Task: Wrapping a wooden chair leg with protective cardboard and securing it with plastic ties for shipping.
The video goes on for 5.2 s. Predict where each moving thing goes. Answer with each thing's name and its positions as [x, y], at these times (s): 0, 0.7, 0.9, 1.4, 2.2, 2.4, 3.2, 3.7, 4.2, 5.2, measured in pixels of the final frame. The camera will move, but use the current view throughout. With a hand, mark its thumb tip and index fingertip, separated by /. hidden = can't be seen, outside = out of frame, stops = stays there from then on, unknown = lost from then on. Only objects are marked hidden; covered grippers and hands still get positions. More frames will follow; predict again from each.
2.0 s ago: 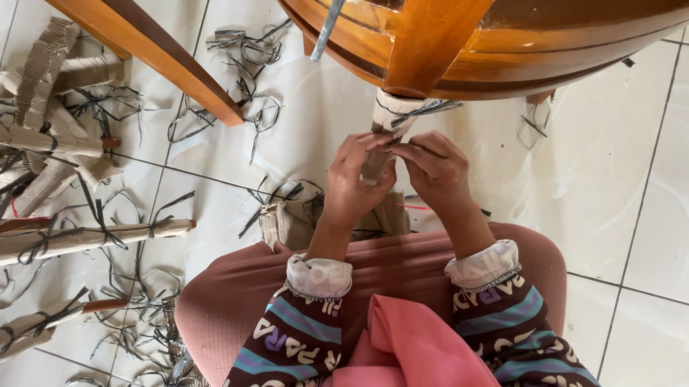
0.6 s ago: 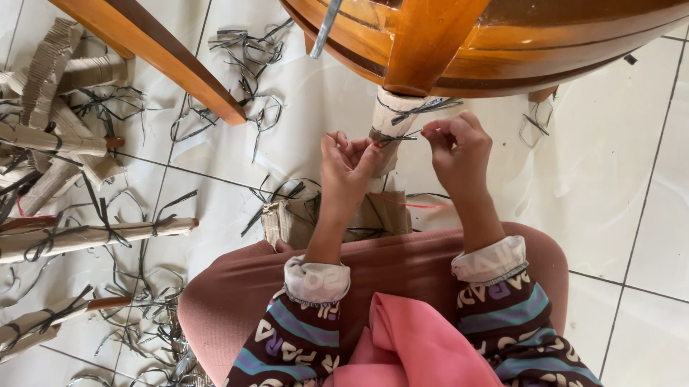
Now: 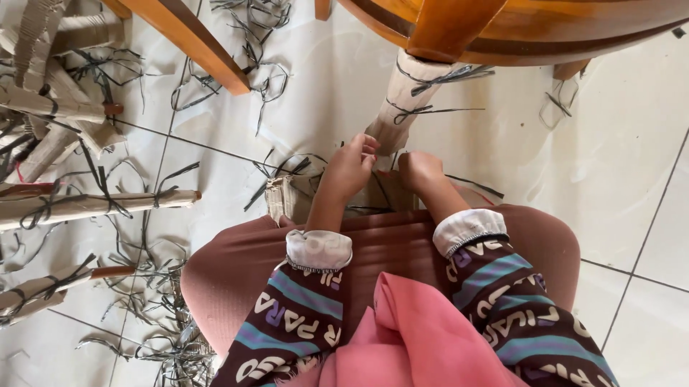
red plastic tie: [423, 194] [418, 199] [401, 176] [414, 144] [366, 99] [353, 105] [409, 134] [373, 87] [381, 101] [399, 135]
left hand: [373, 159]/[376, 148] [381, 163]/[385, 150] [387, 167]/[395, 165] [366, 151]/[364, 153] [375, 100]/[390, 82] [356, 102]/[371, 104] [364, 119]/[372, 119] [363, 102]/[373, 71] [372, 116]/[381, 105] [394, 133]/[389, 132]
right hand: [400, 181]/[404, 173] [410, 184]/[410, 180] [409, 179]/[398, 185] [440, 144]/[441, 146] [417, 102]/[414, 104] [427, 107]/[418, 109] [420, 140]/[424, 142] [428, 103]/[430, 109] [430, 111]/[425, 114] [416, 134]/[416, 132]

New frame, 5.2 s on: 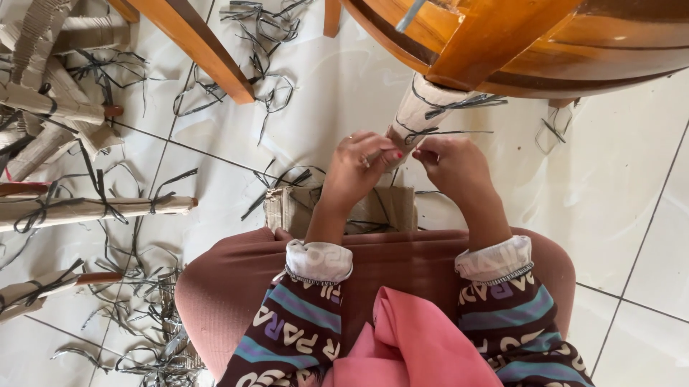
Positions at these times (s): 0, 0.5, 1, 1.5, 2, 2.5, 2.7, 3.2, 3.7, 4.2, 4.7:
red plastic tie: [407, 154] [436, 155] [419, 151] [388, 165] [409, 161] [409, 165] [410, 164] [401, 164] [414, 153] [411, 152] [405, 157]
left hand: [400, 152]/[396, 150] [408, 155]/[416, 152] [413, 156]/[415, 156] [411, 157]/[410, 159] [410, 158]/[407, 161] [410, 159]/[410, 163] [410, 159]/[408, 163] [405, 166]/[401, 166] [399, 160]/[404, 164] [399, 157]/[410, 161] [407, 161]/[402, 157]
right hand: [419, 153]/[419, 151] [418, 163]/[417, 166] [419, 143]/[424, 149] [416, 149]/[413, 147] [412, 158]/[415, 154] [410, 158]/[406, 147] [414, 157]/[408, 150] [398, 159]/[401, 158] [391, 168]/[406, 163] [400, 167]/[408, 161] [413, 152]/[411, 160]

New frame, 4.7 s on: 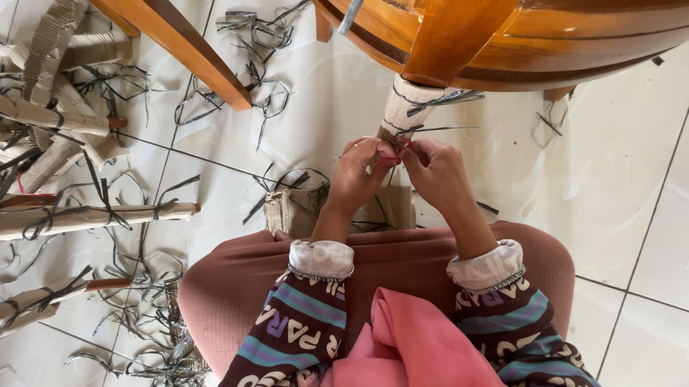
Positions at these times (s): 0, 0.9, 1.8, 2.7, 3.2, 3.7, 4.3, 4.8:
red plastic tie: [398, 156] [391, 151] [388, 141] [411, 143] [409, 155] [408, 162] stops
left hand: [399, 159]/[394, 155] [370, 149]/[373, 151] [368, 135]/[380, 137] [402, 149]/[405, 156] [412, 152]/[410, 148] stops
right hand: [406, 151]/[405, 158] [416, 155]/[409, 169] [428, 137]/[416, 143] [433, 139]/[427, 151] [417, 163]/[413, 173] [411, 148]/[409, 142] [414, 151]/[412, 154] [412, 150]/[412, 155]

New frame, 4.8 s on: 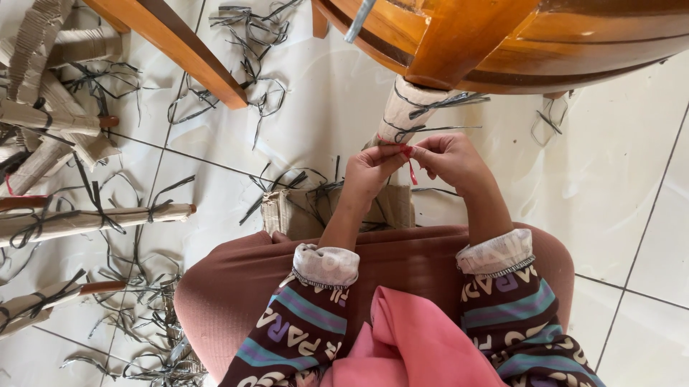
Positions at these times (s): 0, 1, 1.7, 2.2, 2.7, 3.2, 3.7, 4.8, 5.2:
red plastic tie: [409, 160] [410, 161] [402, 155] [401, 150] [398, 148] [396, 148] [399, 153] [403, 147] [407, 145]
left hand: [412, 154]/[407, 144] [409, 154]/[405, 145] [405, 151]/[403, 147] [404, 150]/[402, 149] [397, 148]/[396, 148] [396, 148]/[394, 150] [399, 152]/[396, 155] [400, 154]/[399, 153] [399, 153]/[403, 148]
right hand: [410, 150]/[411, 155] [409, 149]/[410, 154] [402, 159]/[408, 155] [407, 157]/[403, 154] [397, 160]/[403, 155] [405, 152]/[403, 147] [406, 156]/[401, 149] [407, 147]/[415, 144] [409, 145]/[416, 142]

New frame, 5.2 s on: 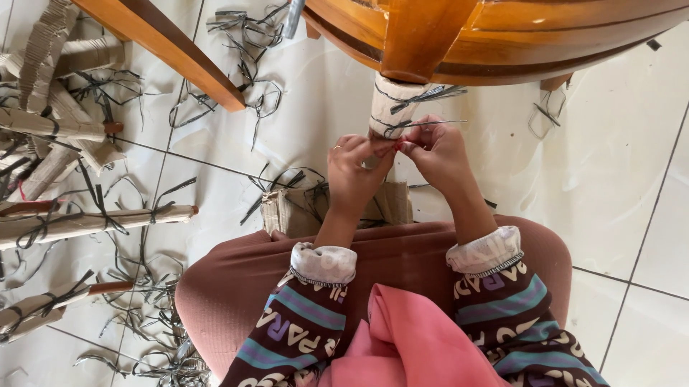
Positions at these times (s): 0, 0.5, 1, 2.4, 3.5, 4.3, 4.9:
black plastic tie: hidden hidden [369, 205] [334, 136] [365, 127] [371, 140] [373, 152]
left hand: [390, 150]/[393, 145] [378, 144]/[378, 141] [359, 155]/[361, 145] [338, 197]/[346, 207] [358, 145]/[359, 123] [368, 151]/[368, 146] [376, 155]/[376, 152]
right hand: [402, 142]/[408, 138] [424, 133]/[421, 134] [423, 172]/[430, 162] [353, 170]/[353, 172] [406, 129]/[396, 126] [412, 131]/[409, 136] [394, 155]/[384, 158]

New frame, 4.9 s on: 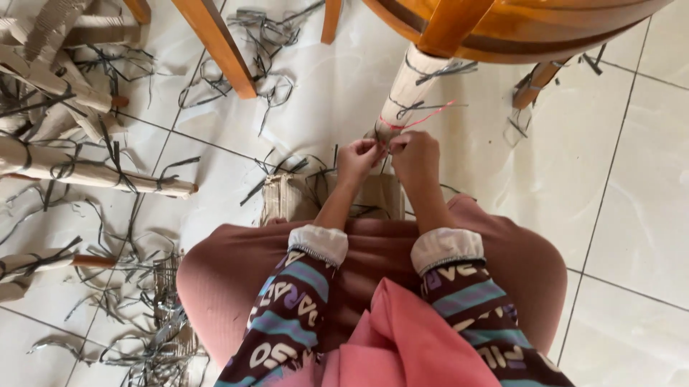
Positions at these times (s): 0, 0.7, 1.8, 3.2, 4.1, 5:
black plastic tie: [381, 141] [385, 153] [384, 155] [394, 142] [399, 151] [391, 147]
left hand: [383, 145]/[381, 144] [385, 151]/[386, 150] [378, 155]/[381, 154] [394, 146]/[391, 148] [400, 149]/[395, 143] [393, 150]/[394, 149]
right hand: [400, 144]/[391, 146] [382, 162]/[385, 157] [387, 160]/[384, 163] [412, 149]/[412, 156] [401, 160]/[401, 165] [394, 152]/[394, 142]

